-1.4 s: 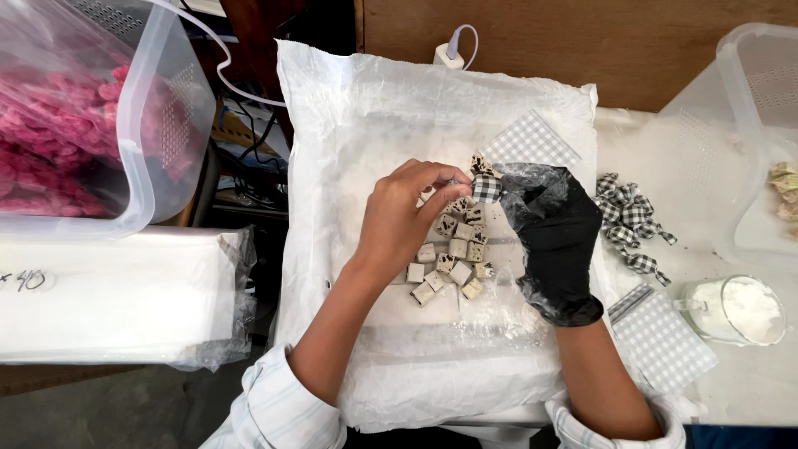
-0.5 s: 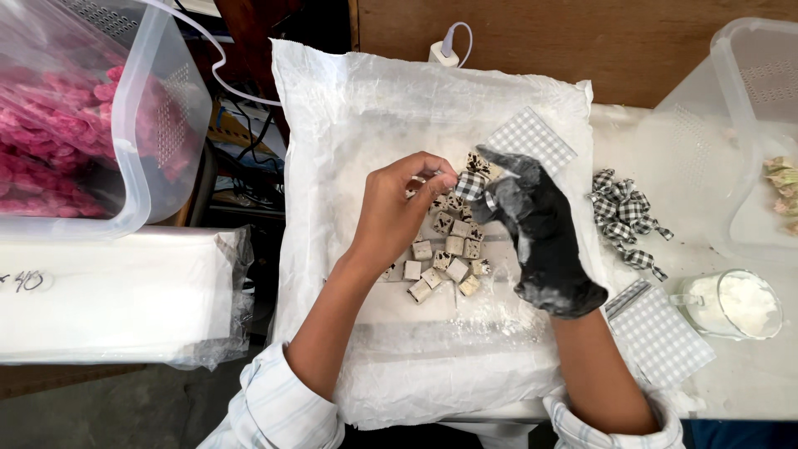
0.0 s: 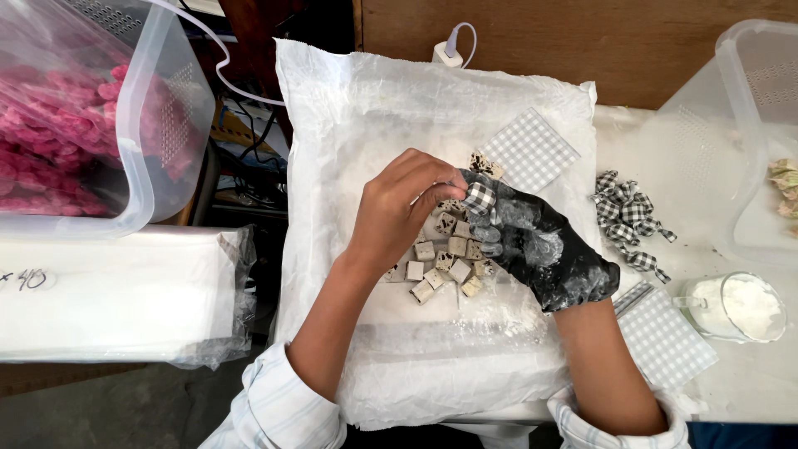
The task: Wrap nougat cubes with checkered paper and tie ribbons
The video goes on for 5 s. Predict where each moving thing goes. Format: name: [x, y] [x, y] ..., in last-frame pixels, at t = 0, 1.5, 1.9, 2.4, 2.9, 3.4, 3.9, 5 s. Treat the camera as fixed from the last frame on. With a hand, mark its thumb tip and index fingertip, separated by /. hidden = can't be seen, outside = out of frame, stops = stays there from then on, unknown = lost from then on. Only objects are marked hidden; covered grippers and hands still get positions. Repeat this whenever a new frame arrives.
nougat candy in checkered wrapper: [480, 197] [487, 188] [483, 196] [473, 174] [483, 187] [477, 194] [480, 196] hidden
left hand: [463, 186]/[461, 185] [468, 189]/[464, 185] [463, 197]/[468, 197] [449, 184]/[456, 179] [464, 194]/[466, 189] [465, 202]/[465, 200] [465, 196]/[464, 196] [430, 158]/[443, 158]
right hand: [513, 202]/[483, 184] [494, 205]/[509, 163] [506, 192]/[523, 182] [500, 189]/[517, 169] [501, 189]/[498, 161] [494, 186]/[477, 176] [470, 205]/[490, 177] [533, 173]/[574, 123]

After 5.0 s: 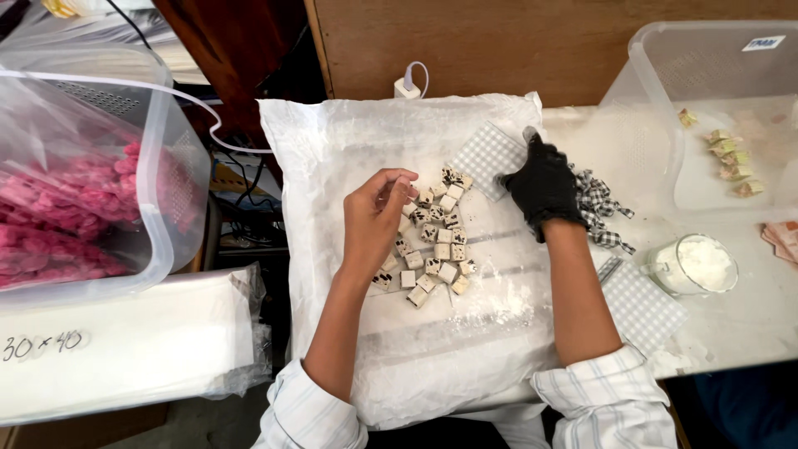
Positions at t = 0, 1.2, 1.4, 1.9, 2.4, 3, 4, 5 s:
stack of checkered papers: [490, 158] [420, 175] [420, 176] [424, 180] [427, 183] [434, 195] [437, 203] [468, 150]
left hand: [405, 180]/[416, 178] [449, 204]/[446, 224] [448, 208]/[448, 225] [450, 207]/[447, 227] [454, 212]/[445, 232] [455, 217]/[450, 239] [448, 210]/[443, 240] [424, 202]/[431, 219]
right hand: [502, 177]/[530, 129] [445, 226]/[449, 202] [443, 226]/[449, 205] [460, 227]/[460, 199] [458, 212]/[454, 193] [463, 219]/[460, 209] [461, 223]/[460, 209] [495, 165]/[502, 164]

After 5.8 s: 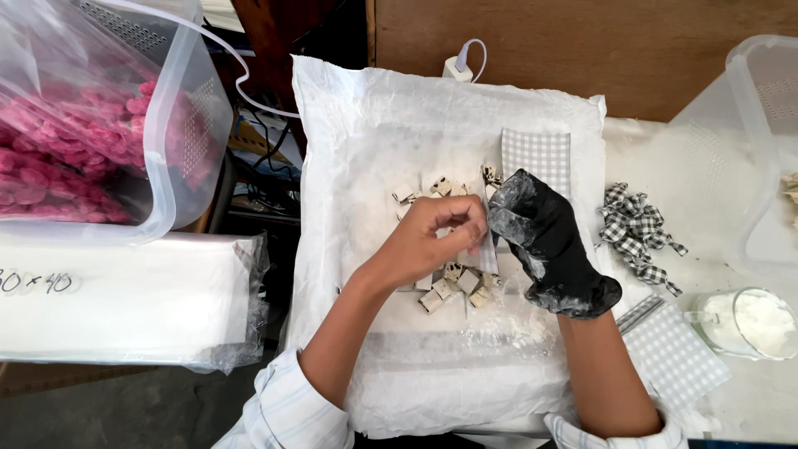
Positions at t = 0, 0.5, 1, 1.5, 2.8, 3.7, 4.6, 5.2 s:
checkered paper sheet: hidden hidden hidden [489, 166] [412, 147] [384, 144] stops
checkered paper sheet: [479, 243] [482, 218] [486, 177] [469, 209] [503, 149] [446, 154] [463, 159] [461, 160]
left hand: [481, 228]/[484, 243] [487, 229]/[483, 238] [493, 235]/[489, 204] [480, 223]/[477, 205] [405, 147]/[400, 126] [409, 152]/[400, 193] [424, 159]/[423, 196] [417, 165]/[431, 151]
right hand: [470, 221]/[487, 193] [473, 201]/[491, 177] [498, 201]/[515, 184] [484, 197]/[506, 184] [530, 186]/[527, 177] [522, 255]/[500, 250] [504, 300]/[498, 256] [496, 291]/[496, 262]

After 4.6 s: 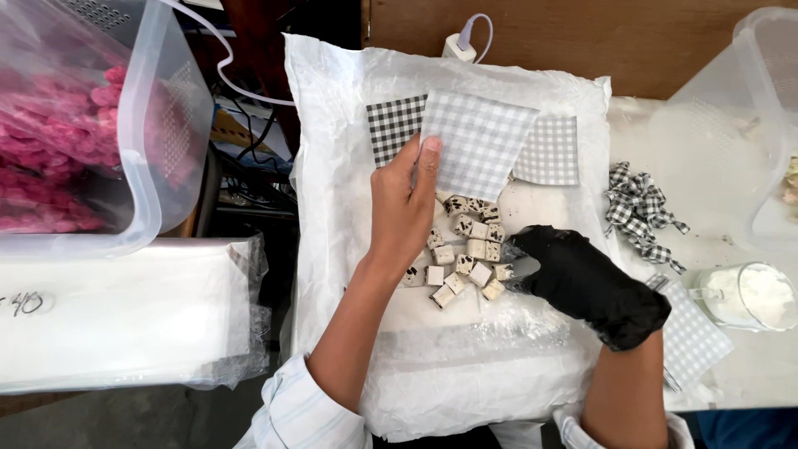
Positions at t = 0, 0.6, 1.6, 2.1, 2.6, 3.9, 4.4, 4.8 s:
checkered paper sheet: [475, 143] [466, 144] [444, 140] [404, 140] [405, 141] [464, 160] [483, 184] [492, 185]
nougat cube: [504, 272] [504, 272] [506, 272] [511, 271] [545, 269] [501, 196] [506, 197] [497, 190]
nougat cube: hidden hidden hidden hidden hidden [523, 195] [541, 212] [548, 216]
left hand: [433, 144]/[431, 184] [422, 151]/[433, 136] [401, 140]/[409, 135] [373, 141]/[380, 174] [371, 138]/[381, 169] [425, 160]/[434, 195] [444, 180]/[468, 182] [448, 184]/[468, 180]
right hand: [511, 287]/[503, 242] [504, 278]/[502, 249] [506, 272]/[509, 246] [508, 274]/[509, 250] [534, 287]/[535, 262] [512, 201]/[517, 167] [496, 205]/[531, 176] [502, 200]/[535, 174]

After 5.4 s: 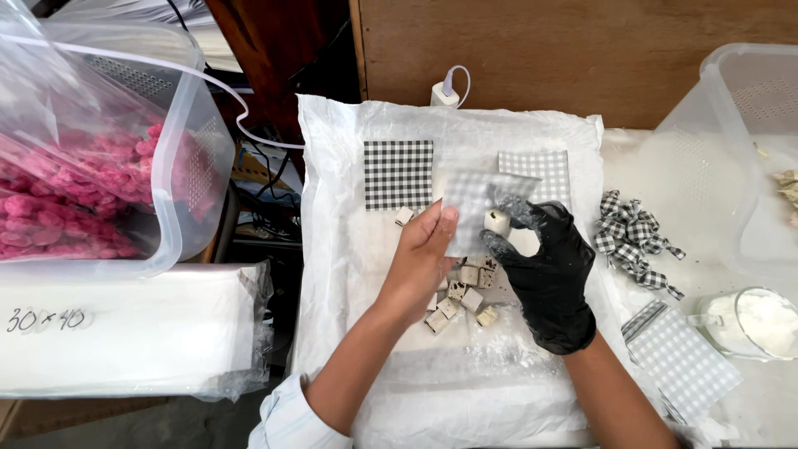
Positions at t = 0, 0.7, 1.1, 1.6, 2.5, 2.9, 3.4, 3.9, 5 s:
checkered paper sheet: [484, 212] [490, 216] [500, 218] [496, 220] [495, 218] [478, 201] [472, 197] [495, 210] [504, 217]
nougat cube: [496, 222] [497, 224] [499, 225] [498, 227] [472, 210] [460, 203] [463, 202] hidden hidden
left hand: [441, 219]/[460, 208] [447, 203]/[450, 204] [471, 217]/[441, 250] [455, 232]/[463, 216] [481, 229]/[473, 191] [446, 205]/[436, 171] [456, 215]/[433, 172] [480, 239]/[451, 177] [499, 247]/[459, 162]
right hand: [510, 222]/[528, 200] [497, 237]/[527, 218] [497, 227]/[521, 208] [494, 230]/[516, 206] [497, 219]/[521, 179] [511, 224]/[522, 174] [482, 235]/[523, 212] [491, 225]/[519, 214] [508, 228]/[545, 196]

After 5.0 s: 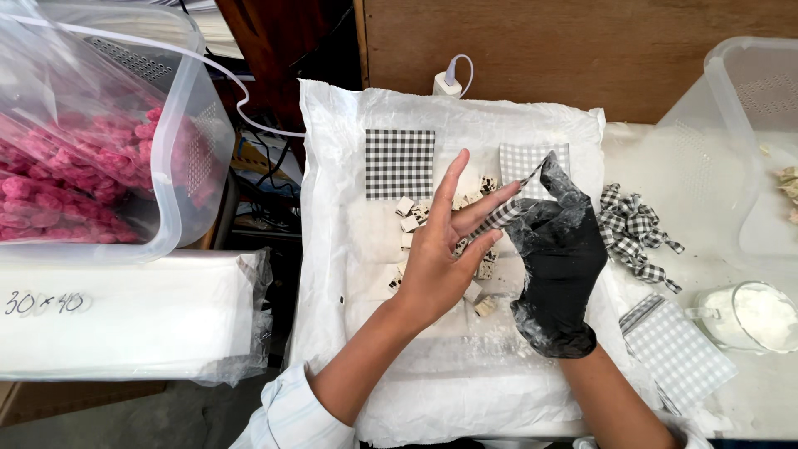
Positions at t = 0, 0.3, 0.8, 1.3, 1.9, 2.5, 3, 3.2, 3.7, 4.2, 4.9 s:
checkered paper sheet: [505, 210] [513, 192] [509, 206] [490, 202] [489, 208] [499, 222] [492, 212] [492, 215] [480, 199] [483, 202] [480, 216]
left hand: [499, 238]/[461, 152] [488, 228]/[457, 153] [487, 227]/[457, 154] [497, 228]/[444, 142] [484, 229]/[446, 154] [491, 243]/[470, 156] [485, 229]/[449, 156] [490, 233]/[451, 153] [475, 221]/[431, 150] [478, 223]/[433, 153] [487, 236]/[443, 161]
right hand: [508, 221]/[547, 189] [502, 224]/[545, 189] [502, 230]/[549, 185] [538, 222]/[552, 191] [498, 212]/[548, 185] [510, 229]/[562, 178] [495, 212]/[526, 180] [490, 213]/[530, 173] [489, 222]/[495, 202] [536, 227]/[543, 198] [475, 213]/[500, 203]

